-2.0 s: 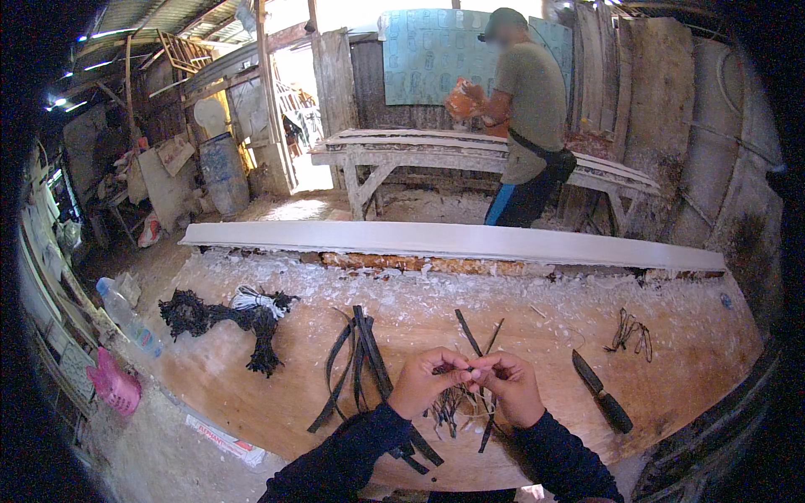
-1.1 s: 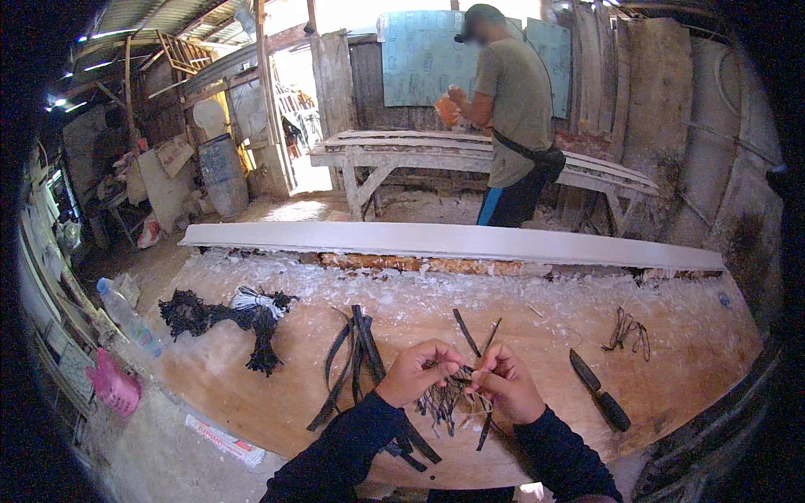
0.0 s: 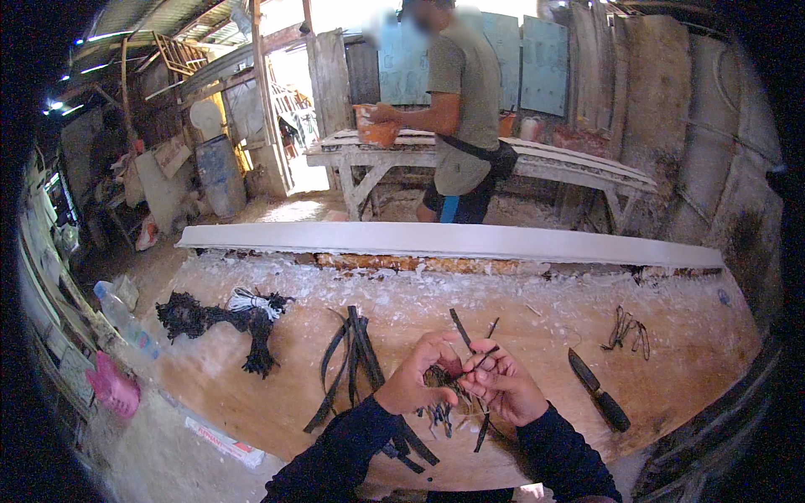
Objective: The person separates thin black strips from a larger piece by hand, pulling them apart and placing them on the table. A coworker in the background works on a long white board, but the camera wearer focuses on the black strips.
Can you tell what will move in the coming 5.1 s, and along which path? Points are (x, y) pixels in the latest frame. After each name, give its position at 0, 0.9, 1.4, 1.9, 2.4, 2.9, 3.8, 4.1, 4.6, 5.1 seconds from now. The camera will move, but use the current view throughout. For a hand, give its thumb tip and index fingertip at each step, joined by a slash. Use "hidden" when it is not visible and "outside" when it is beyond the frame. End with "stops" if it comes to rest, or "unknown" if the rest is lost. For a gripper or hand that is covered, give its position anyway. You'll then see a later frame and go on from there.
black strip split into thin strands: (468, 370) (449, 358) (476, 372) (445, 352) (443, 364) (476, 380) (438, 363) (463, 345) (474, 391) (421, 448)
left hand: (460, 384)/(457, 351) (434, 348)/(432, 345) (466, 391)/(459, 391) (427, 340)/(419, 339) (431, 347)/(429, 343) (463, 418)/(454, 410) (429, 348)/(423, 346) (455, 367)/(443, 366) (469, 430)/(452, 428) (412, 496)/(391, 485)
right hand: (481, 370)/(478, 352) (478, 379)/(466, 368) (486, 360)/(492, 340) (474, 376)/(470, 365) (457, 399)/(455, 389) (492, 356)/(492, 349) (454, 400)/(451, 392) (470, 368)/(476, 365) (479, 402)/(488, 406) (421, 454)/(434, 452)

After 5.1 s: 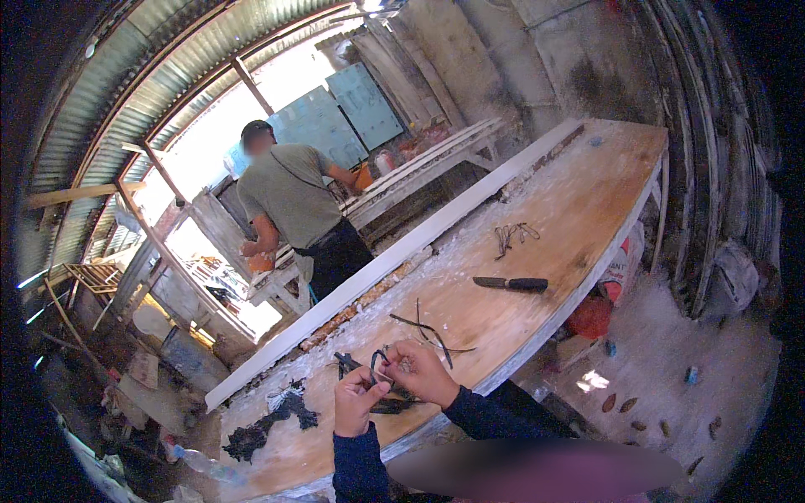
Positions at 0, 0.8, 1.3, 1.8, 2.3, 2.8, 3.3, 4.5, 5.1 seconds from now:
black strip split into thin strands: (376, 360) (359, 385) (363, 391) (410, 363) (428, 353) (393, 365) (375, 362) (379, 334) (393, 338)
left hand: (390, 384)/(377, 386) (374, 412)/(362, 412) (373, 415)/(359, 418) (399, 372)/(393, 377) (416, 352)/(414, 353) (401, 376)/(399, 380) (379, 388)/(379, 394) (368, 334)/(364, 341) (385, 338)/(385, 337)
right hand: (386, 368)/(392, 364) (366, 369)/(367, 366) (365, 374)/(363, 368) (434, 355)/(433, 355) (445, 365)/(438, 362) (401, 366)/(408, 366) (381, 372)/(384, 369) (403, 327)/(399, 334) (408, 343)/(404, 344)

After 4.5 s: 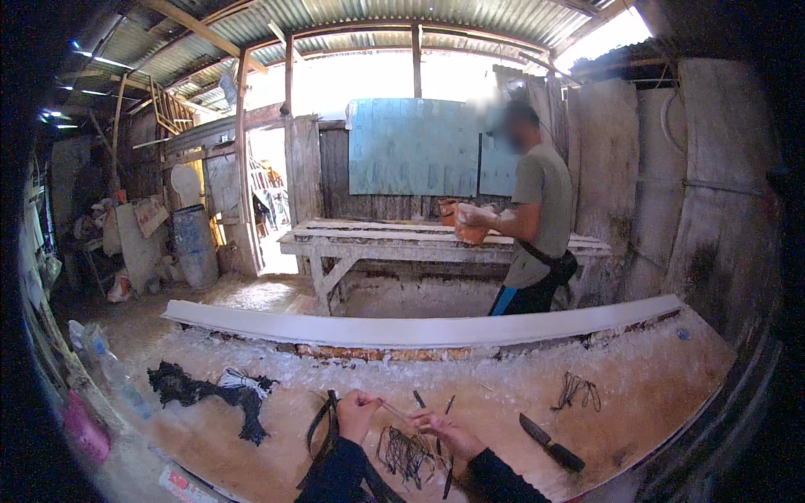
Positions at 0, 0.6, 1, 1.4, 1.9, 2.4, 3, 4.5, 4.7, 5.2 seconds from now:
black strip split into thin strands: (395, 411) (407, 427) (431, 428) (430, 424) (394, 434) (437, 439) (392, 436) (393, 439) (410, 432) (439, 438)
left hand: (381, 399)/(372, 404) (397, 418)/(397, 417) (429, 443)/(427, 440) (412, 432)/(407, 428) (392, 416)/(391, 413) (429, 457)/(429, 456) (388, 419)/(386, 417) (390, 424)/(387, 423) (402, 430)/(401, 429) (441, 460)/(441, 461)
right hand: (427, 425)/(415, 427) (421, 446)/(415, 443) (438, 422)/(439, 420) (443, 414)/(442, 408) (403, 460)/(400, 452) (444, 415)/(449, 414) (404, 464)/(399, 457) (406, 464)/(401, 458) (417, 450)/(421, 448) (440, 419)/(443, 419)

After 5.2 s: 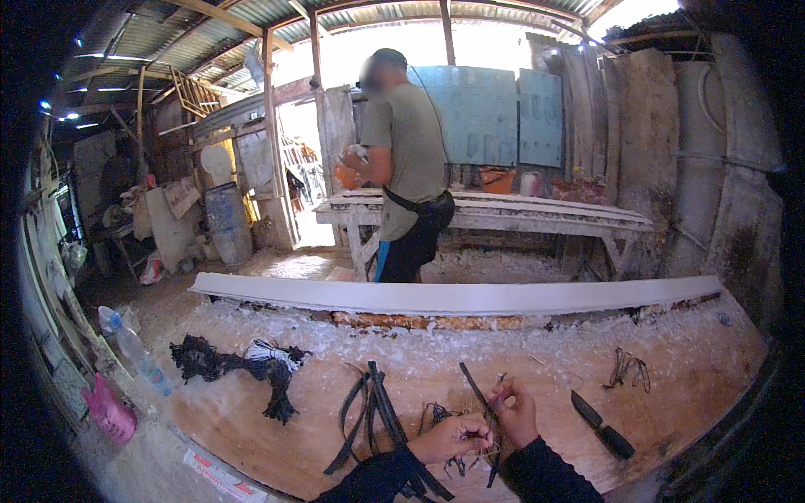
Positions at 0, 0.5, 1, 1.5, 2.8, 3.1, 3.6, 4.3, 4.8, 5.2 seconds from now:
black strip split into thin strands: (488, 417) (459, 397) (441, 400) (445, 406) hidden hidden hidden hidden hidden hidden
narrow black strip: (489, 404) (489, 404) (489, 404) (489, 404) (477, 393) (455, 386) (484, 374) (468, 332) (484, 351) (478, 357)
left hand: (490, 443)/(489, 444) (446, 396)/(446, 398) (427, 382)/(421, 389) (427, 387)/(424, 392) (451, 392)/(459, 383) (415, 369)/(424, 365) (430, 383)/(438, 380) (444, 393)/(440, 390) (467, 408)/(465, 408) (469, 412)/(470, 406)
right hand: (489, 395)/(493, 395) (484, 403)/(486, 404) (460, 423)/(466, 425) (481, 407)/(478, 406) (497, 396)/(503, 396) (509, 388)/(506, 402) (556, 365)/(548, 360) (516, 383)/(517, 378) (484, 405)/(485, 404) (477, 410)/(479, 407)

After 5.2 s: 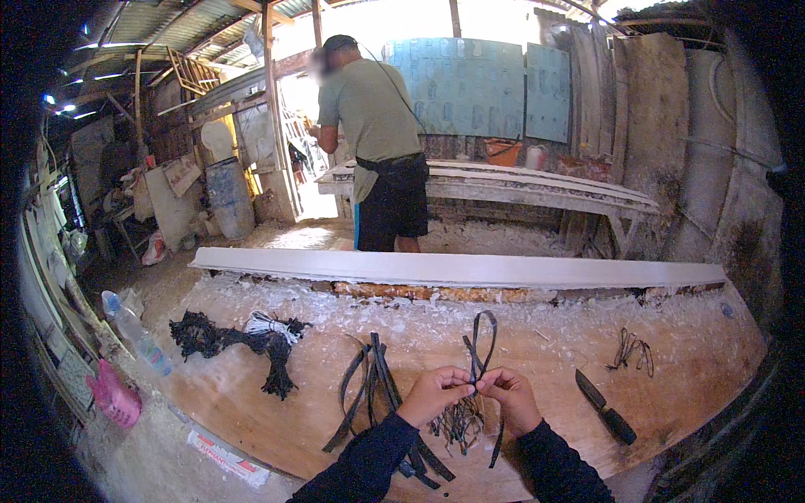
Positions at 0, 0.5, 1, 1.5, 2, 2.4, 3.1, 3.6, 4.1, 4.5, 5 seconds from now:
narrow black strip: (484, 329) (491, 339) (454, 340) (439, 339) (440, 358) (442, 352) (468, 356) (476, 351) (476, 363) (492, 375) (502, 367)
left hand: (472, 388)/(473, 381) (472, 388)/(474, 384) (468, 381)/(466, 384) (463, 375)/(463, 381) (472, 382)/(467, 385) (470, 379)/(467, 379) (477, 388)/(471, 387) (478, 386)/(469, 387) (471, 390)/(464, 381) (470, 389)/(467, 362) (473, 386)/(458, 349)
right hand: (480, 386)/(482, 383) (480, 387)/(486, 383) (476, 393)/(476, 389) (472, 397)/(472, 384) (488, 379)/(487, 379) (481, 386)/(479, 383) (486, 381)/(485, 384) (486, 388)/(489, 386) (480, 403)/(477, 399) (482, 392)/(482, 387) (485, 388)/(485, 382)

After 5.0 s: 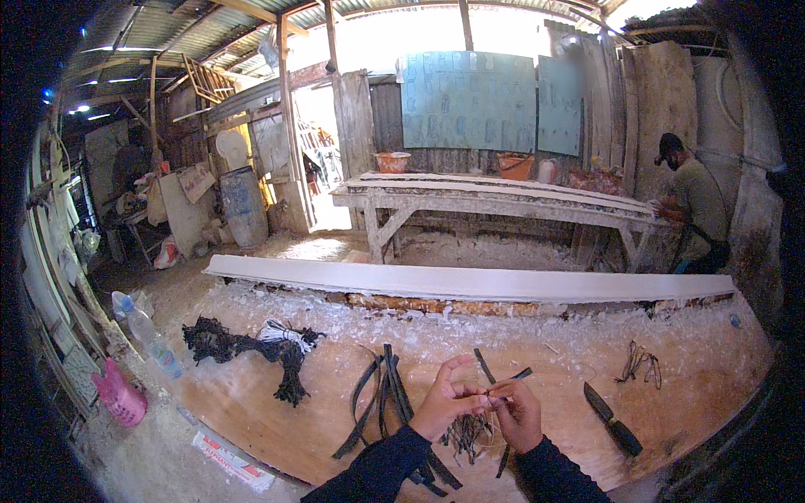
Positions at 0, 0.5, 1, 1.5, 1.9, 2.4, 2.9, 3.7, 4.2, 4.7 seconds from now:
narrow black strip: (512, 379) (512, 374) (510, 378) (504, 381) (485, 398) (488, 400) (512, 385) (506, 389) (488, 398) (487, 397)
left hand: (483, 397)/(469, 361) (482, 397)/(471, 370) (484, 397)/(472, 368) (485, 399)/(479, 375) (487, 401)/(481, 383) (486, 401)/(478, 383) (484, 397)/(473, 372) (485, 398)/(473, 378) (485, 395)/(480, 385) (484, 395)/(484, 391)

